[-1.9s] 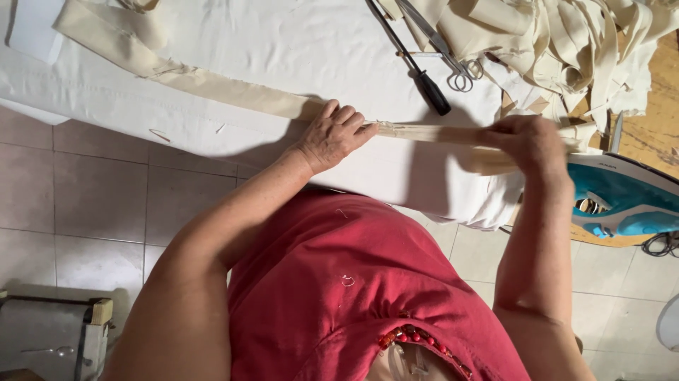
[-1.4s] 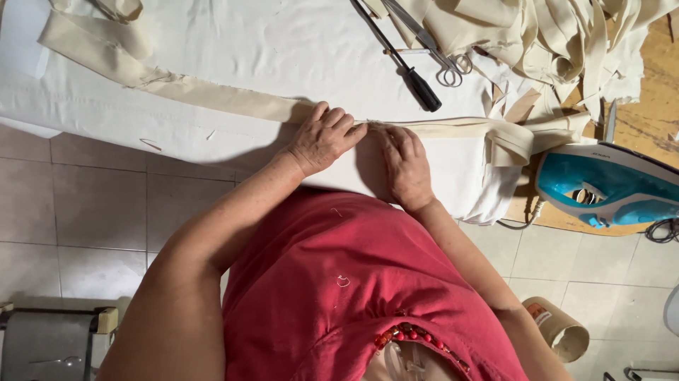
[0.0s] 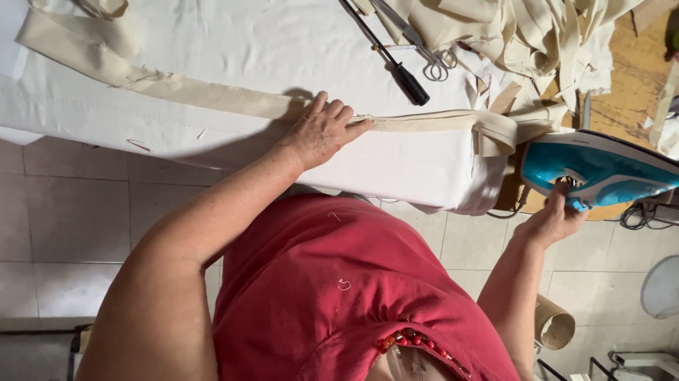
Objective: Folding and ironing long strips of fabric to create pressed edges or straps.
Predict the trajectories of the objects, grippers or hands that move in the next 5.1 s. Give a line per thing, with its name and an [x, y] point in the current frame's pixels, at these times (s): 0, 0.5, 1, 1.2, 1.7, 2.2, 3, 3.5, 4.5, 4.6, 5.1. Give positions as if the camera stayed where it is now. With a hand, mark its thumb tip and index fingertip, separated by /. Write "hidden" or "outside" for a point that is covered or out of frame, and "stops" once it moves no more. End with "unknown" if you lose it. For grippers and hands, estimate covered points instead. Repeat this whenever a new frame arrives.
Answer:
teal and white steam iron: [594, 171] [458, 171] [418, 157] [418, 155] [412, 151] [410, 149] [407, 146] [412, 148] [416, 144] [414, 147] [410, 143]
long cream fabric strip: [359, 120] [353, 122] [354, 120] [350, 120] [346, 122] stops
left hand: [340, 126]/[371, 119] [342, 126]/[367, 120] [348, 126]/[366, 119] [346, 122]/[357, 120] [342, 118]/[341, 128] [343, 123]/[340, 130] [299, 102]/[312, 106] [341, 109]/[339, 118] [339, 116]/[334, 129] [340, 117]/[333, 129] [344, 120]/[330, 124]
right hand: [561, 184]/[579, 184] [461, 182]/[487, 151] [424, 165]/[432, 130] [424, 161]/[431, 125] [415, 153]/[420, 118] [416, 153]/[420, 118] [409, 149]/[411, 115] [414, 152]/[419, 116] stops

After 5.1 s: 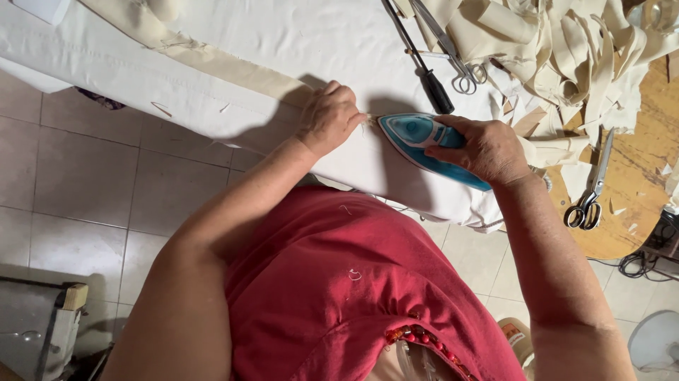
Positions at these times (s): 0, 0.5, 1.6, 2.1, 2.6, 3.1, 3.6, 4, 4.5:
teal and white steam iron: [431, 145] [432, 145] [434, 147] [435, 146] [435, 145] [436, 145] [451, 158] [475, 206] [432, 176]
left hand: [364, 117]/[351, 119] [353, 112]/[349, 108] [350, 108]/[352, 109] [353, 108]/[362, 109] [357, 106]/[361, 113] [355, 106]/[358, 105] [363, 108]/[361, 114] [361, 107]/[368, 116] [358, 108]/[357, 116]
right hand: [433, 156]/[441, 120] [433, 155]/[441, 118] [434, 157]/[443, 120] [434, 153]/[444, 118] [434, 153]/[445, 119] [435, 154]/[445, 119] [443, 158]/[456, 130] [466, 196]/[480, 181] [423, 178]/[446, 154]

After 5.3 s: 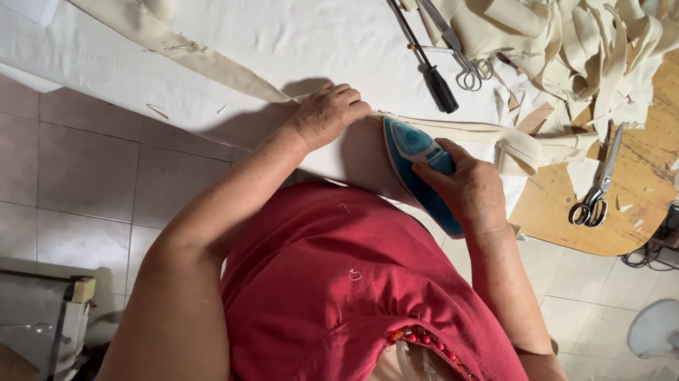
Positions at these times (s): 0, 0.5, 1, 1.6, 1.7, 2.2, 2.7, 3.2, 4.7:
teal and white steam iron: [424, 169] [416, 170] [414, 168] [414, 172] [414, 172] [412, 178] [401, 177] [393, 175] [384, 171]
right hand: [416, 167]/[439, 144] [410, 167]/[432, 144] [407, 164]/[428, 142] [406, 170]/[429, 147] [406, 170]/[429, 148] [406, 177]/[420, 156] [396, 172]/[419, 154] [387, 171]/[413, 155] [380, 163]/[402, 150]

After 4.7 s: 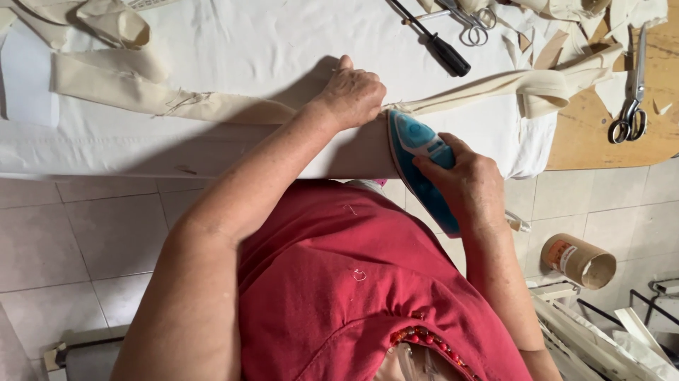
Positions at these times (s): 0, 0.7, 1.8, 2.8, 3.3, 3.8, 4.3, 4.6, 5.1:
teal and white steam iron: [424, 164] [423, 160] [425, 160] [424, 164] [425, 166] [424, 167] [425, 178] [418, 164] [413, 158]
long cream fabric strip: [388, 107] [386, 108] [382, 108] [379, 108] [386, 109] [382, 109] [380, 111] [376, 108] [372, 105]
left hand: [372, 98]/[362, 107] [368, 99]/[359, 111] [354, 114]/[350, 102] [360, 124]/[354, 131] [376, 108]/[366, 118] [372, 107]/[365, 116] [370, 109]/[360, 118] stops
right hand: [420, 159]/[435, 137] [420, 161]/[436, 134] [421, 164]/[441, 135] [420, 162]/[440, 138] [420, 165]/[440, 142] [420, 165]/[442, 142] [419, 177]/[442, 152] [413, 163]/[435, 138] [409, 159]/[433, 133]

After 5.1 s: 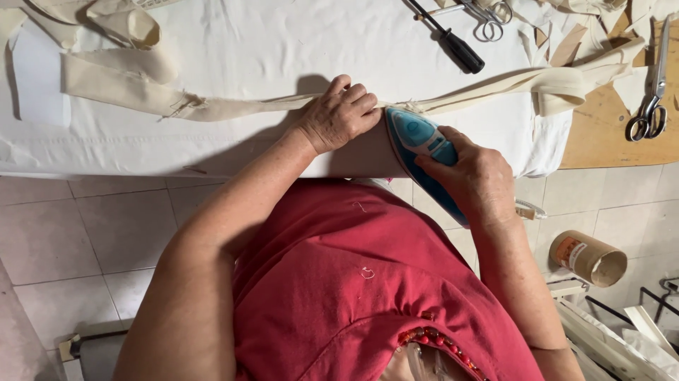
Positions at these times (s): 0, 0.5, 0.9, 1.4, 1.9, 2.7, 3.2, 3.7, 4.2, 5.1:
teal and white steam iron: [425, 159] [426, 153] [426, 154] [424, 151] [421, 148] [432, 150] [433, 154] [426, 150] [411, 142] [587, 235]
long cream fabric strip: [384, 105] [383, 105] [381, 105] [375, 104] [366, 102] [375, 104] [385, 105] [370, 106] [359, 98] [398, 109]
left hand: [379, 107]/[368, 116] [374, 102]/[366, 111] [371, 99]/[361, 111] [325, 96]/[313, 97] [291, 84]/[269, 84] [360, 96]/[362, 99] [367, 101]/[364, 110] [363, 105]/[355, 110] [349, 94]/[340, 106] [390, 126]/[390, 104]
right hand: [422, 160]/[446, 134] [422, 151]/[444, 126] [423, 159]/[442, 125] [421, 158]/[436, 121] [418, 152]/[427, 116] [425, 151]/[434, 123] [427, 159]/[447, 128] [413, 152]/[433, 119] [400, 142]/[426, 114] [595, 224]/[604, 200]

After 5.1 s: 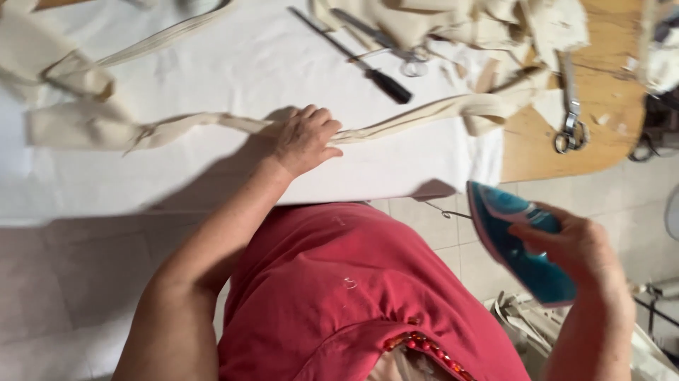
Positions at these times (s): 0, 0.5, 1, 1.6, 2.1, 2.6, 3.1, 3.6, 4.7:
teal and white steam iron: [520, 241] [593, 117] [615, 120] [604, 121] stops
long cream fabric strip: [342, 137] [398, 138] [457, 157] [391, 144] [321, 130] [322, 127] [361, 136] [353, 143] [343, 151]
left hand: [337, 152]/[333, 132] [398, 155]/[396, 141] [505, 127]/[499, 135] [345, 164]/[339, 143] [152, 123]/[138, 129] [301, 140]/[300, 115] [359, 138]/[351, 141] [340, 142]/[335, 150] [345, 155]/[353, 146]
right hand: [516, 229]/[525, 207] [602, 137]/[625, 133] [594, 136]/[610, 138] [544, 112]/[553, 110] [465, 129]/[469, 139] [435, 140]/[439, 132] [414, 138]/[416, 134] [413, 139]/[415, 137] [357, 158]/[351, 161]

